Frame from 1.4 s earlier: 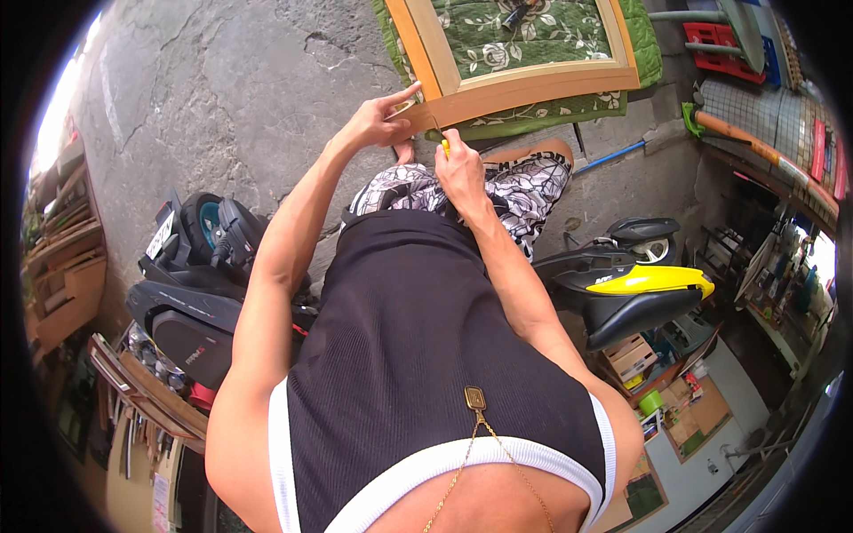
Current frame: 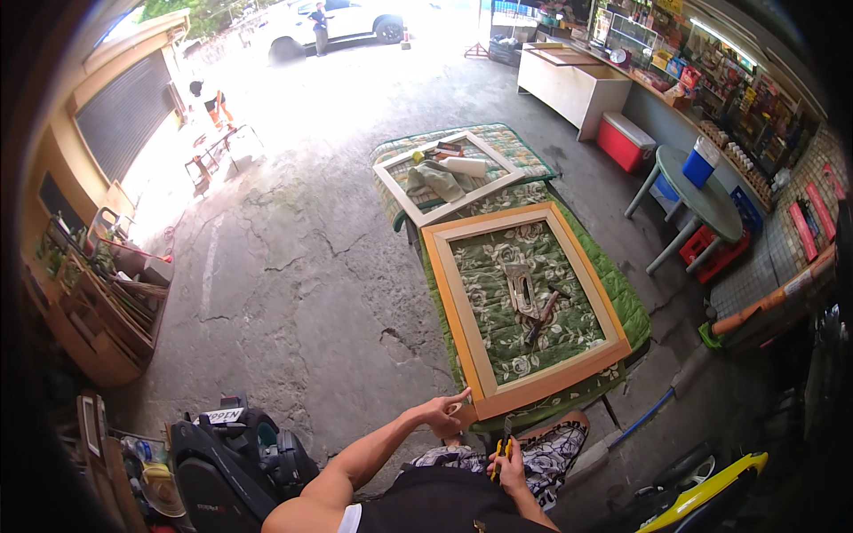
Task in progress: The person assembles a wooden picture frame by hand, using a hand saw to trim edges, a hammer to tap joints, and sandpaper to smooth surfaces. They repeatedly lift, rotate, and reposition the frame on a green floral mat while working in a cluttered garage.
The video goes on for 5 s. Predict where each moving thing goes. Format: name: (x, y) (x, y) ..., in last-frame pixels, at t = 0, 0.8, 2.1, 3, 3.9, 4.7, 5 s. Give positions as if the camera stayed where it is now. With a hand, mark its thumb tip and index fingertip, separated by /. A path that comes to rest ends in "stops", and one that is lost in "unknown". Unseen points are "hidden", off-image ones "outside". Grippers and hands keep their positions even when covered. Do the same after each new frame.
yellow utility knife: (503, 453) (524, 411) (563, 396) stops
roll of brown tape: (462, 417) (459, 433) (455, 436) (507, 343) (509, 324) stops
left hand: (458, 425)/(469, 385) (452, 438)/(475, 404) (462, 439)/(476, 411) (506, 347)/(507, 336) (514, 312)/(513, 308) (518, 304)/(517, 301) (519, 305)/(518, 302)
right hand: (496, 461)/(506, 436) (515, 410)/(529, 391) (562, 380)/(564, 386) stops

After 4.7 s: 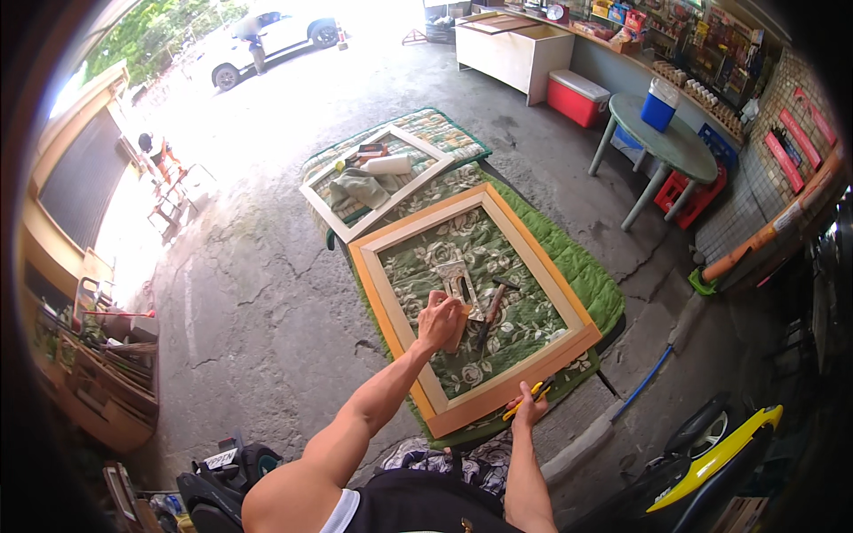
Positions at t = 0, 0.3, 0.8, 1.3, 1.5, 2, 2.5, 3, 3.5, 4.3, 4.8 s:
yellow utility knife: (528, 398) (527, 399) (527, 400) (525, 400) (539, 397) (508, 309) (502, 309) (502, 304) (512, 312) stops
roll of brown tape: (454, 328) (455, 327) (457, 324) (455, 331) (450, 341) (449, 353) (444, 355) (448, 354) (468, 368) (460, 405) (411, 427)
left hand: (459, 308)/(459, 304) (461, 308)/(460, 305) (460, 308)/(458, 299) (454, 313)/(449, 309) (448, 327)/(443, 325) (446, 348)/(441, 347) (442, 351)/(436, 351) (444, 353)/(440, 352) (463, 364)/(456, 366) (439, 399)/(411, 383) (382, 411)/(380, 409)
right hand: (524, 383)/(526, 389) (524, 382)/(526, 389) (524, 383)/(526, 391) (517, 386)/(521, 392) (524, 392)/(531, 395) (504, 312)/(505, 298) (503, 313)/(502, 299) (498, 320)/(505, 296) (482, 392)/(469, 364) (478, 427)/(466, 410) (425, 455)/(415, 433)

